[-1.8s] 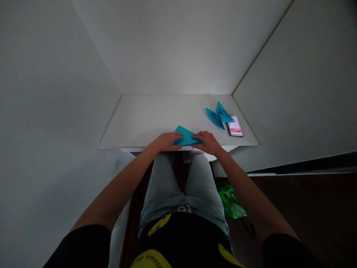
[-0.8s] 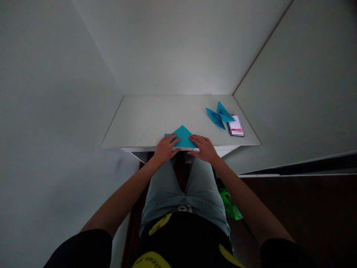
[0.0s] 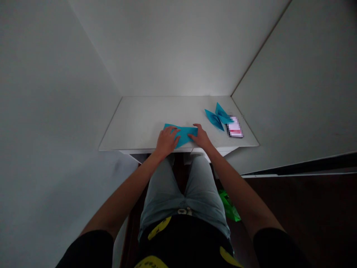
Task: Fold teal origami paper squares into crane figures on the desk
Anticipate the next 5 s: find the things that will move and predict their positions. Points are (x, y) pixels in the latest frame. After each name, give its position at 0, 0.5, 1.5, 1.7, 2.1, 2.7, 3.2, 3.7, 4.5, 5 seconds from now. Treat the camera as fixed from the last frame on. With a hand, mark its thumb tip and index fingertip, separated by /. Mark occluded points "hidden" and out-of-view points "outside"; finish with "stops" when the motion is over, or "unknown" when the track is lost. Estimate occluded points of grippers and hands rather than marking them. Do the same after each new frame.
teal origami paper: (183, 135) (180, 133) (180, 137) (182, 140) (183, 142) (183, 145) (183, 146) (182, 145) (178, 132) (180, 134)
left hand: (178, 135)/(179, 129) (185, 144)/(187, 137) (185, 153)/(189, 142) (172, 148)/(175, 139) (171, 145)/(171, 145) (170, 142)/(170, 135) (169, 150)/(173, 141) (171, 148)/(173, 141) (187, 144)/(189, 136) (176, 136)/(172, 129)
right hand: (189, 134)/(192, 125) (192, 148)/(190, 142) (192, 146)/(191, 139) (192, 142)/(191, 138) (194, 140)/(193, 140) (192, 141)/(192, 137) (194, 145)/(190, 138) (188, 152)/(190, 137) (192, 136)/(193, 134) (191, 147)/(188, 137)

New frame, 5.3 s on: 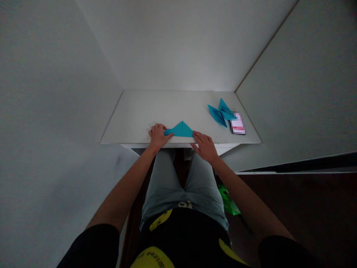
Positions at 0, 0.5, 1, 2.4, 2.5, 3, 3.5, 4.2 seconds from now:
teal origami paper: (182, 130) (181, 135) (181, 136) (186, 125) (186, 125) (180, 130) (183, 134) (184, 137)
left hand: (171, 133)/(166, 129) (173, 143)/(174, 140) (173, 144)/(174, 141) (177, 131)/(178, 132) (178, 132)/(179, 133) (174, 128)/(174, 123) (178, 143)/(181, 133) (176, 135)/(179, 129)
right hand: (191, 144)/(191, 133) (191, 144)/(191, 139) (192, 141)/(191, 138) (184, 128)/(206, 115) (185, 127)/(198, 114) (189, 127)/(184, 122) (193, 141)/(187, 134) (190, 134)/(186, 128)

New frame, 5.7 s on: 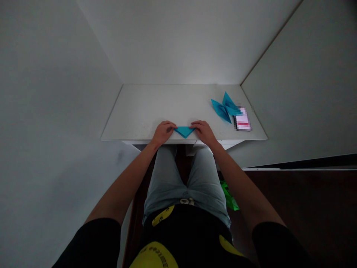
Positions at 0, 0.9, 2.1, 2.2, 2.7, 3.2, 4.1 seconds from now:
teal origami paper: (185, 131) (189, 133) (190, 121) (190, 120) (188, 125) stops
left hand: (173, 129)/(177, 129) (185, 136)/(185, 136) (181, 122)/(181, 115) (181, 122)/(181, 115) (187, 128)/(185, 124) (181, 122)/(183, 120) (185, 122)/(183, 125)
right hand: (195, 129)/(189, 129) (202, 125)/(201, 122) (188, 126)/(189, 114) (187, 126)/(188, 114) (187, 123)/(187, 118) (191, 122)/(187, 122) (187, 122)/(189, 125)

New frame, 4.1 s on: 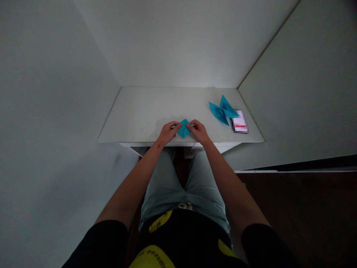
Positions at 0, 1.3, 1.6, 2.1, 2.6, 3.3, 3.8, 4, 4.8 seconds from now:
teal origami paper: (184, 128) (182, 125) (180, 126) (180, 127) (179, 128) (220, 117) stops
teal origami paper: (228, 109) (228, 109) (228, 109) (228, 109) (228, 109) (228, 109) (228, 109) (228, 107) (185, 114)
left hand: (183, 124)/(182, 127) (185, 136)/(186, 129) (184, 138)/(184, 129) (169, 133)/(166, 121) (171, 133)/(162, 118) (170, 133)/(163, 121) (170, 132)/(163, 121) (170, 132)/(164, 121) (164, 115)/(173, 116)
right hand: (186, 124)/(188, 127) (192, 122)/(194, 122) (183, 130)/(179, 122) (192, 133)/(192, 124) (189, 132)/(188, 129) (229, 122)/(227, 123) (242, 116)/(241, 113) (237, 114)/(236, 111) (194, 124)/(195, 125)

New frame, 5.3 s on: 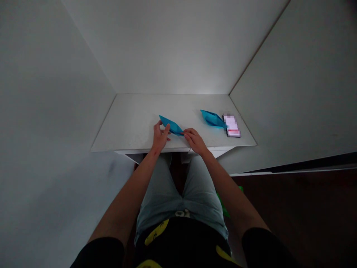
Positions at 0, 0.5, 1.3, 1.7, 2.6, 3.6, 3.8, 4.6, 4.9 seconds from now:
teal origami paper: (171, 126) (178, 131) (174, 133) (174, 133) (176, 124) (175, 130) (175, 129) (172, 130) (176, 131)
left hand: (170, 124)/(162, 119) (172, 130)/(172, 129) (172, 131)/(173, 133) (172, 129)/(172, 135) (172, 128)/(170, 122) (169, 126)/(171, 130) (168, 126)/(168, 129) (162, 123)/(165, 128) (165, 123)/(166, 128)
right hand: (184, 135)/(179, 135) (183, 133)/(184, 127) (177, 131)/(177, 128) (175, 133)/(175, 128) (182, 118)/(184, 123) (183, 118)/(187, 125) (183, 119)/(187, 123) (178, 129)/(178, 130) (184, 126)/(185, 126)

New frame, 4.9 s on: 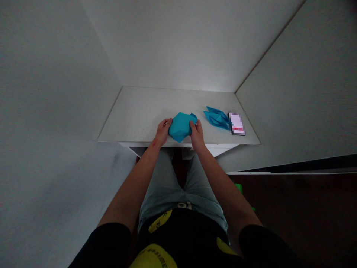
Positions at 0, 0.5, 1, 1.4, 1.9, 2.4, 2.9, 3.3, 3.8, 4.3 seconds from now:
teal origami paper: (182, 126) (191, 121) (188, 128) (187, 126) (185, 125) (186, 124) (185, 124) (187, 124) (190, 125) (186, 120)
left hand: (171, 118)/(172, 123) (176, 123)/(174, 124) (180, 128)/(180, 125) (177, 129)/(180, 124) (182, 128)/(176, 122) (181, 125)/(177, 122) (184, 129)/(178, 126) (181, 120)/(178, 120) (180, 128)/(179, 128) (173, 115)/(170, 121)
right hand: (190, 121)/(191, 122) (191, 124)/(192, 122) (190, 135)/(187, 134) (197, 128)/(190, 127) (189, 134)/(189, 127) (189, 131)/(188, 127) (190, 131)/(189, 128) (191, 127)/(190, 124) (192, 126)/(194, 116) (197, 123)/(196, 118)

